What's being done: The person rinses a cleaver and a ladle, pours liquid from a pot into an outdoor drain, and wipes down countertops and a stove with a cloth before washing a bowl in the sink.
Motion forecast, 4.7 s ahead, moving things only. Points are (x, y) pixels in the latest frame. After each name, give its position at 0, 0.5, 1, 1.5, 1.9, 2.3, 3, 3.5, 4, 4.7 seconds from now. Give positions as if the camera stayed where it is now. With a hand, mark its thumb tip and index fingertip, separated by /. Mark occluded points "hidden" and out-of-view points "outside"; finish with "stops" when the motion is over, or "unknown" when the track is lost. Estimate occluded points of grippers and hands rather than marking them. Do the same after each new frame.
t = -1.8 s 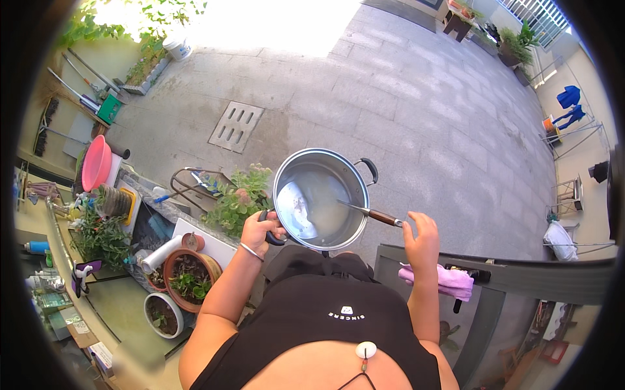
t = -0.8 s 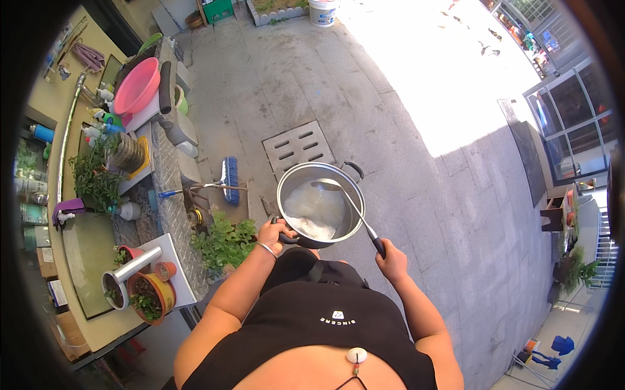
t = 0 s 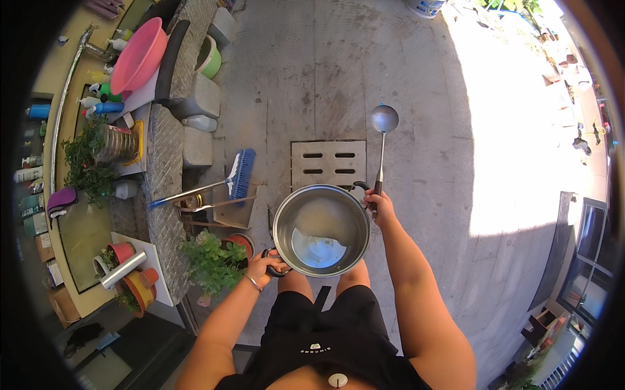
steel pot with black handles: (320, 230) (325, 215) (318, 217) (320, 221) (318, 219) (321, 218) (318, 213) (326, 212) (338, 209) (252, 288)
steel ladle with brown handle: (382, 156) (386, 181) (369, 182) (368, 182) (365, 179) (366, 172) (359, 158) (361, 153) (414, 149) (307, 239)
left hand: (276, 262)/(276, 255) (281, 212)/(282, 215) (280, 208)/(281, 214) (281, 211)/(282, 215) (282, 208)/(282, 213) (284, 216)/(282, 214) (280, 212)/(277, 214) (291, 215)/(290, 219) (296, 234)/(300, 235) (249, 335)/(248, 321)
right hand: (370, 197)/(370, 193) (367, 206)/(369, 204) (356, 207)/(358, 205) (354, 208)/(357, 206) (354, 205)/(358, 202) (354, 196)/(359, 194) (350, 179)/(354, 178) (355, 176)/(359, 174) (410, 191)/(408, 180) (356, 309)/(345, 293)

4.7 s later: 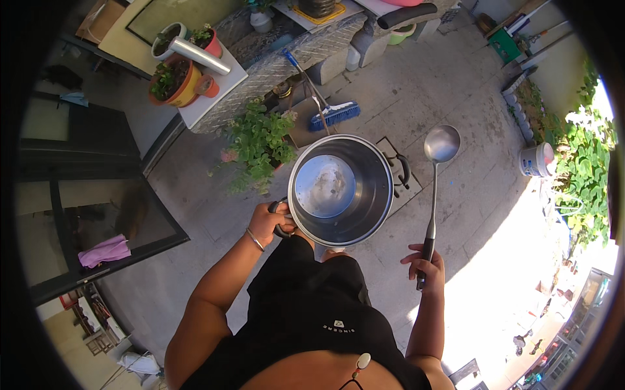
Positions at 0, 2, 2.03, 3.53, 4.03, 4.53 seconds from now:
steel pot with black handles: (341, 190) (102, 115) (103, 109) (146, 16) outside outside
steel ladle with brown handle: (435, 200) (96, 113) (96, 108) (129, 20) outside outside
dark-framed screen door: (98, 229) (64, 208) (65, 205) (72, 112) stops
left hand: (284, 219)/(295, 208) (102, 249)/(103, 257) (101, 243)/(102, 251) (96, 91)/(95, 93) (130, 13)/(133, 13) outside
right hand: (418, 263)/(413, 249) (108, 111)/(109, 113) (106, 106)/(108, 108) (134, 25)/(135, 26) outside outside

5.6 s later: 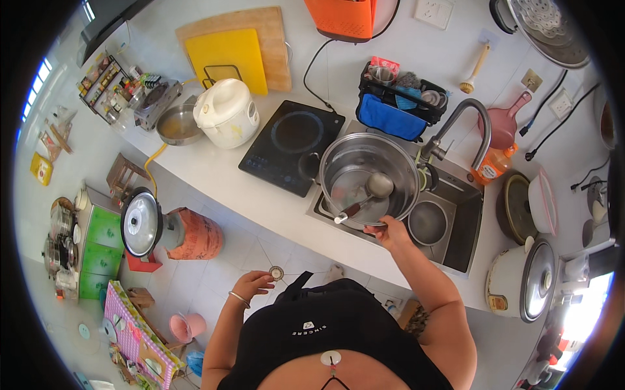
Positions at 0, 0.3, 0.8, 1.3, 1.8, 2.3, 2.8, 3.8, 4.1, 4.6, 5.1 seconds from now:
small piece of red onion: hidden hidden hidden hidden (144, 346) (144, 346) (144, 346) (144, 346) (150, 344) (134, 359) (138, 366)
left hand: (268, 277)/(271, 275) (273, 273)/(275, 273) (273, 292)/(273, 292) (245, 332)/(247, 332) (213, 348)/(218, 348) (180, 357)/(187, 359) (159, 365)/(161, 368) (166, 341)/(169, 342) (169, 338)/(173, 339) (176, 341)/(179, 341) (179, 340)/(183, 340)
right hand: (382, 217)/(377, 220) (377, 216)/(373, 220) (390, 216)/(379, 226) (299, 270)/(295, 273) (217, 289)/(219, 291) (153, 286)/(158, 288) (132, 307)/(136, 308) (152, 338)/(152, 337) (156, 338)/(155, 337) (135, 354)/(134, 353) (140, 363)/(139, 364)

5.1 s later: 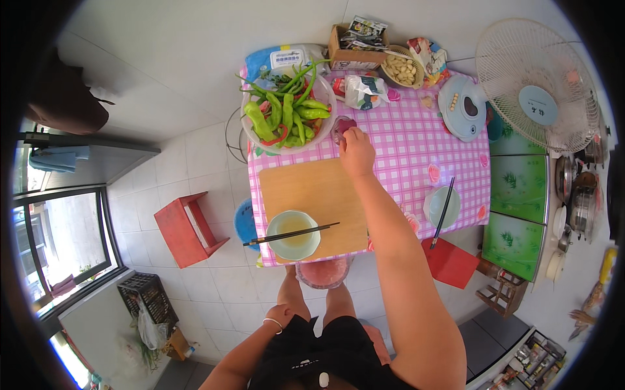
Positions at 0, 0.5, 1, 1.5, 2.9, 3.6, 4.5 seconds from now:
small piece of red onion: (345, 126) (344, 126) (358, 122) (360, 124) (342, 125) stops
pair of black chopsticks: (291, 234) (291, 234) (291, 234) (291, 234) (291, 234) (291, 234) (249, 227)
pair of black chopsticks: (442, 213) (442, 213) (442, 213) (442, 213) (442, 213) (442, 213) (460, 211)
left hand: (291, 311)/(288, 312) (287, 308)/(286, 309) (288, 313)/(285, 314) (290, 317)/(286, 316) (290, 316)/(287, 317) (293, 308)/(290, 310) (261, 237)/(253, 236)
right hand: (346, 142)/(347, 136) (350, 142)/(352, 127) (375, 136)/(375, 121) (366, 124)/(363, 115) (337, 132)/(354, 118) (354, 127)/(362, 120) (459, 209)/(463, 206)

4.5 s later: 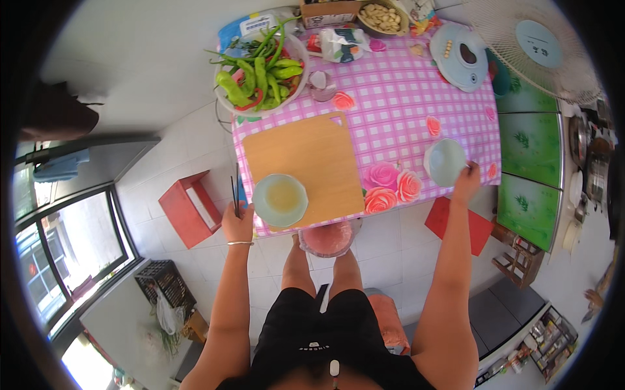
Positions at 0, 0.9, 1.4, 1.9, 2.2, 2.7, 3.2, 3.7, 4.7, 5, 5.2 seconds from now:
pale green bowl: (279, 200) (233, 243) (238, 218) (228, 227) (223, 240) (206, 239) hidden hidden hidden hidden hidden
pale green bowl: (445, 162) (443, 188) (355, 241) (263, 247) (236, 253) (213, 253) (217, 279) (312, 360) outside outside outside
pair of black chopsticks: (236, 197) (223, 259) (230, 215) (226, 239) (225, 256) (211, 254) (210, 216) (280, 286) outside outside outside
pair of black chopsticks: (467, 168) (437, 222) (366, 272) (294, 239) (268, 255) (254, 265) (255, 256) (340, 343) outside outside outside
left hand: (251, 206)/(244, 206) (227, 259)/(225, 250) (243, 222)/(232, 229) (229, 236)/(225, 239) (225, 252)/(224, 255) (210, 253)/(211, 252) (215, 247)/(226, 240) (288, 326)/(294, 316) outside outside outside
right hand: (465, 165)/(470, 162) (443, 209)/(443, 209) (365, 255)/(365, 229) (280, 249)/(282, 231) (255, 253)/(259, 253) (235, 257)/(237, 252) (248, 283)/(254, 267) (334, 362)/(344, 353) outside outside outside

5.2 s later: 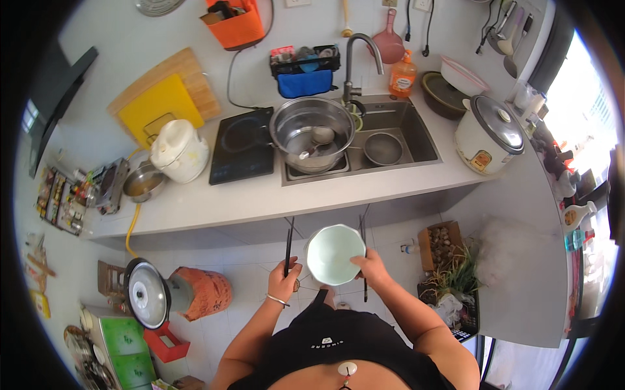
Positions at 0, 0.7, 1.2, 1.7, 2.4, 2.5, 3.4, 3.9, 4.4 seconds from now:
pale green bowl: (336, 254) (415, 141) (380, 137) (356, 160) (356, 160) (356, 160) (356, 160) hidden hidden
pair of black chopsticks: (288, 253) (353, 203) (372, 167) (366, 177) (354, 173) (354, 175) (360, 183) hidden hidden
pair of black chopsticks: (363, 255) (441, 156) (386, 147) (368, 173) (365, 166) (364, 162) (362, 179) hidden hidden
left hand: (298, 265)/(297, 259) (354, 206)/(350, 206) (381, 167)/(382, 168) (377, 167)/(376, 167) (364, 172)/(364, 171) (363, 174)/(362, 173) (364, 208)/(363, 208) (333, 269)/(333, 271) (274, 353)/(279, 353)
right hand: (352, 258)/(350, 252) (429, 166)/(428, 166) (389, 151)/(387, 153) (364, 169)/(364, 171) (362, 168)/(367, 168) (363, 165)/(369, 163) (349, 168)/(350, 170) (369, 152)/(365, 150) (312, 250)/(314, 250)

